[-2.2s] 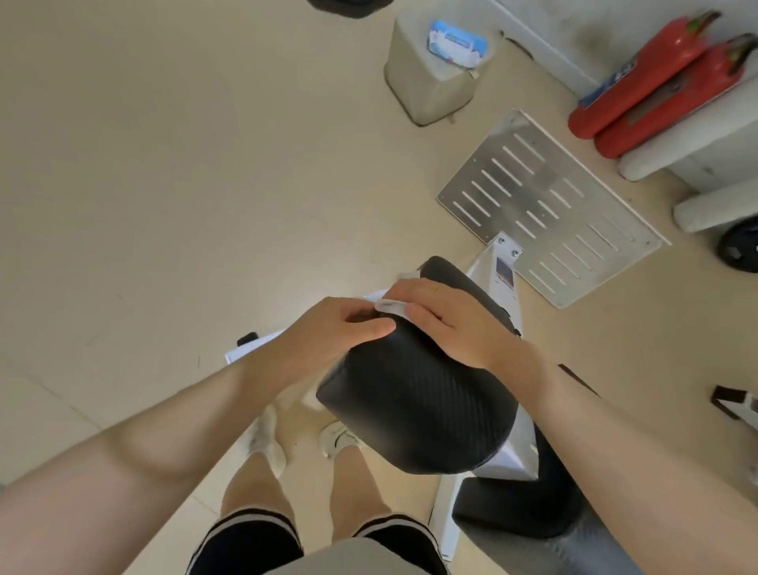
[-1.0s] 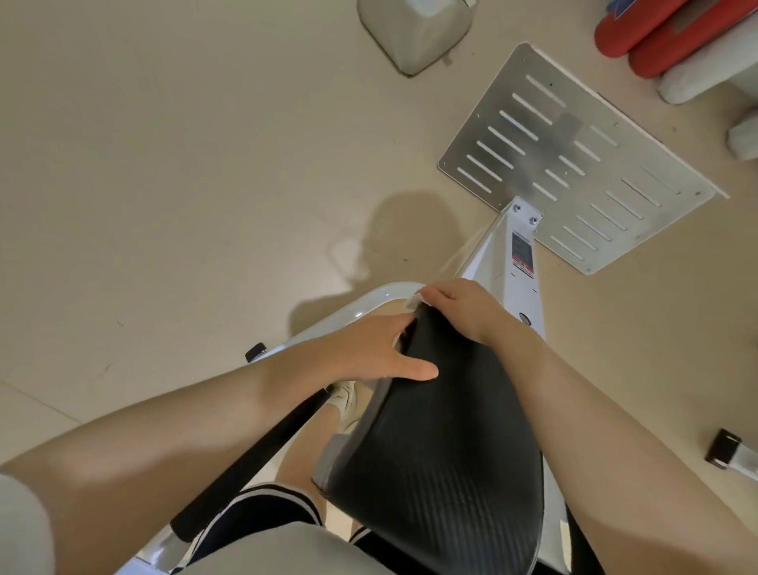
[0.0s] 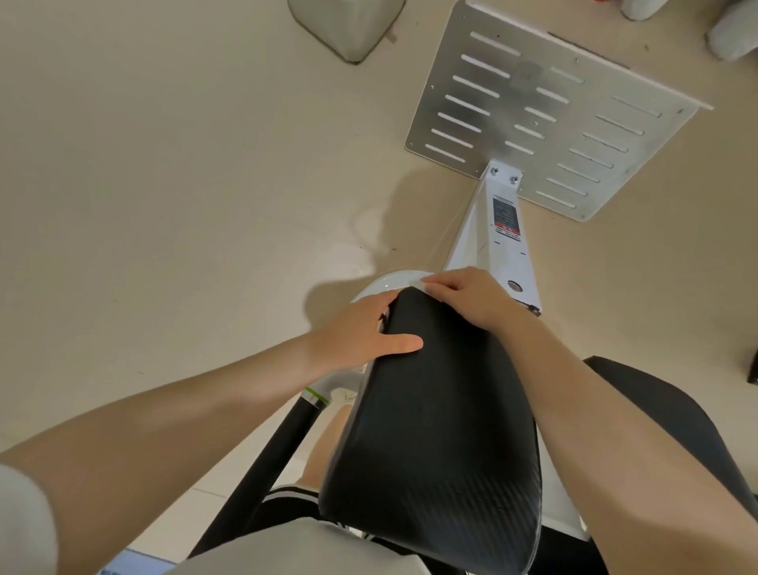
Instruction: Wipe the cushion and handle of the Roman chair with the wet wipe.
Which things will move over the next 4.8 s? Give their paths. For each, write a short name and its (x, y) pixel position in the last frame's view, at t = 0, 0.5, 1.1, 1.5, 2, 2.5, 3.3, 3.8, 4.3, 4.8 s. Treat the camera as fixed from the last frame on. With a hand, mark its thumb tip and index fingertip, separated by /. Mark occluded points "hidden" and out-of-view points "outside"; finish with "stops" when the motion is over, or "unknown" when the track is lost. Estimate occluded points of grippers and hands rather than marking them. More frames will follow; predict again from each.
white wet wipe: (418, 285) (522, 348) (533, 390) (548, 425) (539, 432) (543, 451) (554, 570) (323, 489) (413, 512) (548, 531)
left hand: (423, 337)/(429, 300) (476, 376)/(466, 304) (495, 471)/(504, 367) (488, 468)/(499, 369) (499, 498)/(452, 386) (419, 507)/(347, 413) (363, 551)/(360, 458) (242, 503)/(325, 478) (266, 549)/(323, 495) (385, 560)/(315, 490)
right hand: (426, 280)/(418, 280) (531, 351)/(518, 374) (544, 400)/(519, 400) (543, 439)/(539, 476) (548, 429)/(536, 469) (551, 460)/(539, 489) (555, 568)/outside (320, 527)/(323, 501) (412, 534)/(413, 501) (563, 555)/(541, 529)

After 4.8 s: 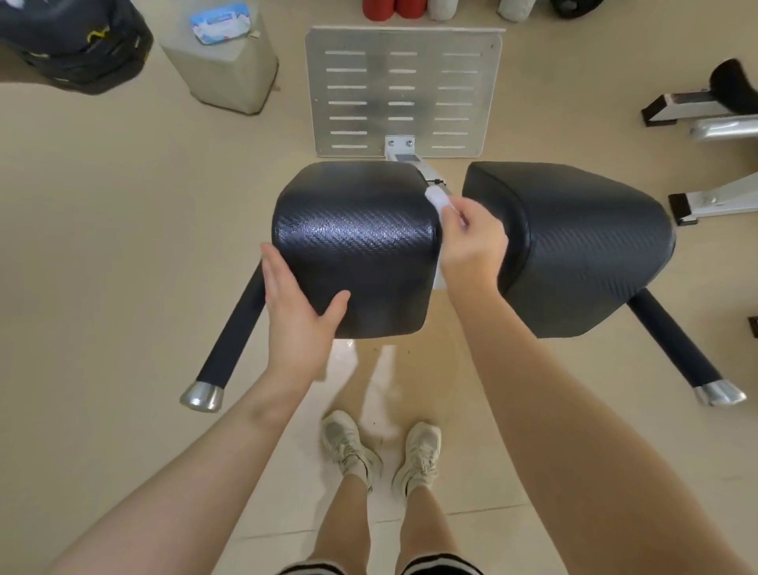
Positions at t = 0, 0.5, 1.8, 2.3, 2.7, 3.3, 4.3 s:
white wet wipe: (438, 199) (444, 231) (283, 357) (237, 296) (225, 301) (213, 335) (487, 306)
left hand: (346, 290)/(266, 240) (353, 310)/(267, 256) (231, 359)/(252, 326) (203, 365)/(224, 362) (190, 368)/(210, 362) (171, 355)/(197, 353) (464, 299)/(465, 303)
right hand: (453, 205)/(439, 208) (450, 236)/(435, 244) (301, 363)/(291, 370) (245, 296)/(245, 293) (230, 297)/(230, 297) (224, 322)/(200, 326) (511, 289)/(513, 297)

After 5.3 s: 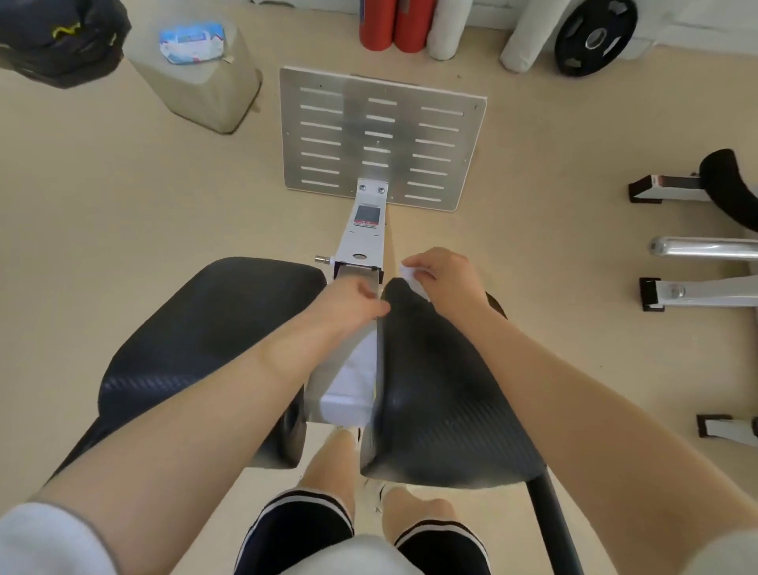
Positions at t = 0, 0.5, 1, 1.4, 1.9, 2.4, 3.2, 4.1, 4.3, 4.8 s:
white wet wipe: (412, 279) (414, 351) (416, 311) (429, 277) (448, 296) (463, 331) (476, 304) (444, 326) (438, 358) (384, 372)
left hand: (389, 304)/(387, 302) (379, 317)/(396, 318) (386, 302)/(382, 320) (391, 316)/(396, 300) (415, 322)/(394, 294) (445, 318)/(420, 301) (441, 334)/(412, 302) (383, 321)/(393, 311) (384, 313)/(393, 313) (371, 313)/(391, 312)
right hand: (418, 264)/(404, 257) (410, 344)/(398, 344) (419, 292)/(412, 301) (434, 272)/(428, 272) (446, 290)/(444, 293) (465, 327)/(463, 332) (478, 301)/(473, 305) (450, 319)/(439, 326) (444, 352)/(434, 357) (383, 364)/(376, 367)

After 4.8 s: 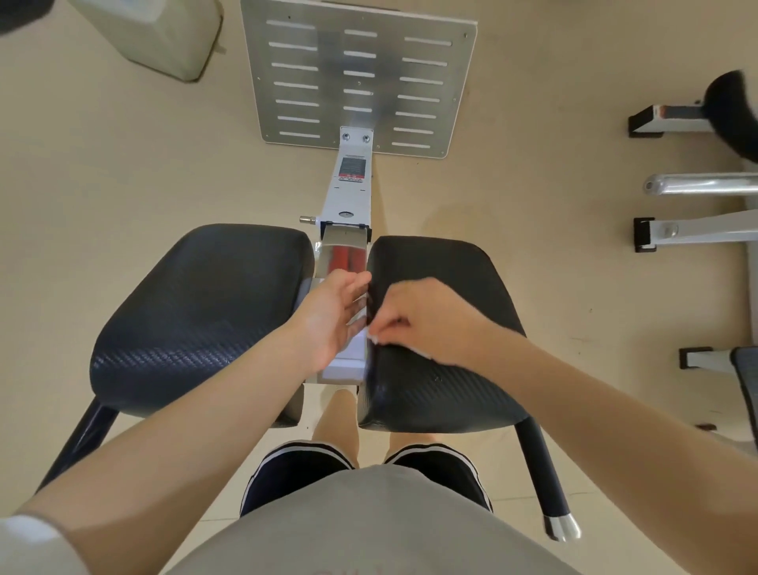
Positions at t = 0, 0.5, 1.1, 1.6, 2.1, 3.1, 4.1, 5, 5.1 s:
white wet wipe: (373, 336) (387, 306) (426, 326) (453, 278) (488, 284) (438, 354) (389, 378) (527, 409) (512, 400)
left hand: (357, 276)/(378, 273) (362, 283)/(384, 281) (402, 324)/(403, 309) (451, 381)/(391, 296) (446, 378)/(392, 295) (374, 357)/(376, 343) (340, 382)/(376, 360) (376, 417)/(371, 378) (378, 418)/(366, 379)
right hand: (371, 327)/(365, 331) (388, 307)/(382, 305) (434, 322)/(420, 322) (451, 274)/(448, 282) (487, 280)/(482, 285) (459, 363)/(441, 338) (397, 398)/(391, 369) (542, 416)/(535, 403) (519, 410)/(512, 391)

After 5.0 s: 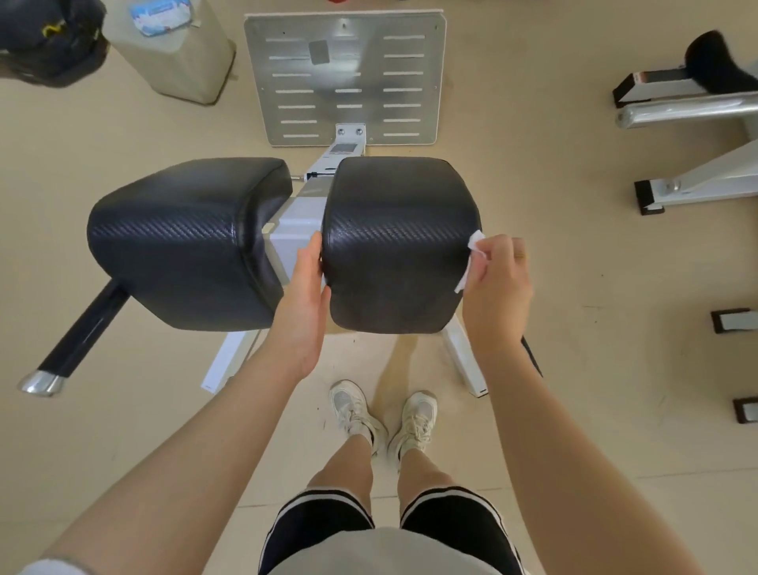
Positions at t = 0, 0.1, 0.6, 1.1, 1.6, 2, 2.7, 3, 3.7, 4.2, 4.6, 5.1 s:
white wet wipe: (474, 250) (460, 246) (456, 263) (354, 281) (352, 299) (422, 286) (424, 294) (380, 319) (446, 324) (353, 362) (275, 397) (334, 303)
left hand: (321, 242)/(327, 237) (325, 249)/(323, 240) (307, 267)/(331, 242) (296, 283)/(330, 266) (300, 292)/(330, 274) (310, 294)/(330, 269) (328, 296)/(333, 267) (327, 294)/(334, 267) (327, 299)/(336, 284) (324, 325)/(340, 327) (275, 370)/(270, 377) (305, 296)/(294, 295)
right hand: (485, 250)/(482, 246) (466, 251)/(460, 241) (466, 269)/(461, 272) (362, 287)/(356, 278) (358, 312)/(354, 306) (428, 294)/(419, 288) (424, 305)/(415, 297) (391, 334)/(380, 322) (448, 330)/(445, 327) (355, 360)/(351, 369) (264, 385)/(261, 389) (345, 266)/(339, 251)

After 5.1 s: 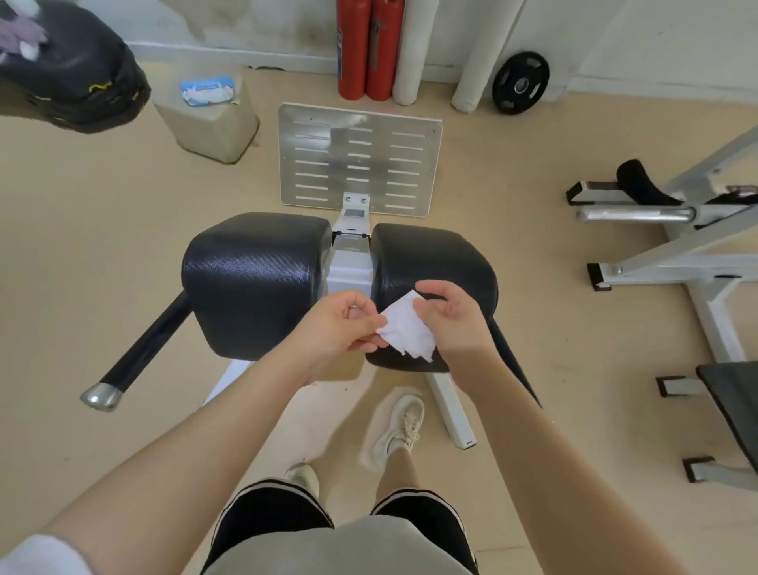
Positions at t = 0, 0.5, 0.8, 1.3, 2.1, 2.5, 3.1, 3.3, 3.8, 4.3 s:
white wet wipe: (406, 327) (383, 228) (376, 262) (375, 257) hidden hidden (395, 220) (441, 225) (465, 238) (486, 248)
left hand: (384, 320)/(378, 319) (377, 272)/(372, 270) (388, 272)/(378, 270) (393, 268)/(377, 259) (394, 225)/(389, 232) (398, 231)/(395, 228) (398, 233)/(393, 218) (405, 231)/(393, 205) (434, 232)/(428, 214) (438, 248)/(437, 233)
right hand: (414, 301)/(411, 289) (396, 218)/(374, 215) (380, 257)/(369, 269) (374, 246)/(367, 258) (391, 225)/(399, 227) (376, 222)/(382, 224) (404, 219)/(413, 230) (446, 226)/(439, 229) (475, 234)/(457, 243) (478, 242)/(479, 262)

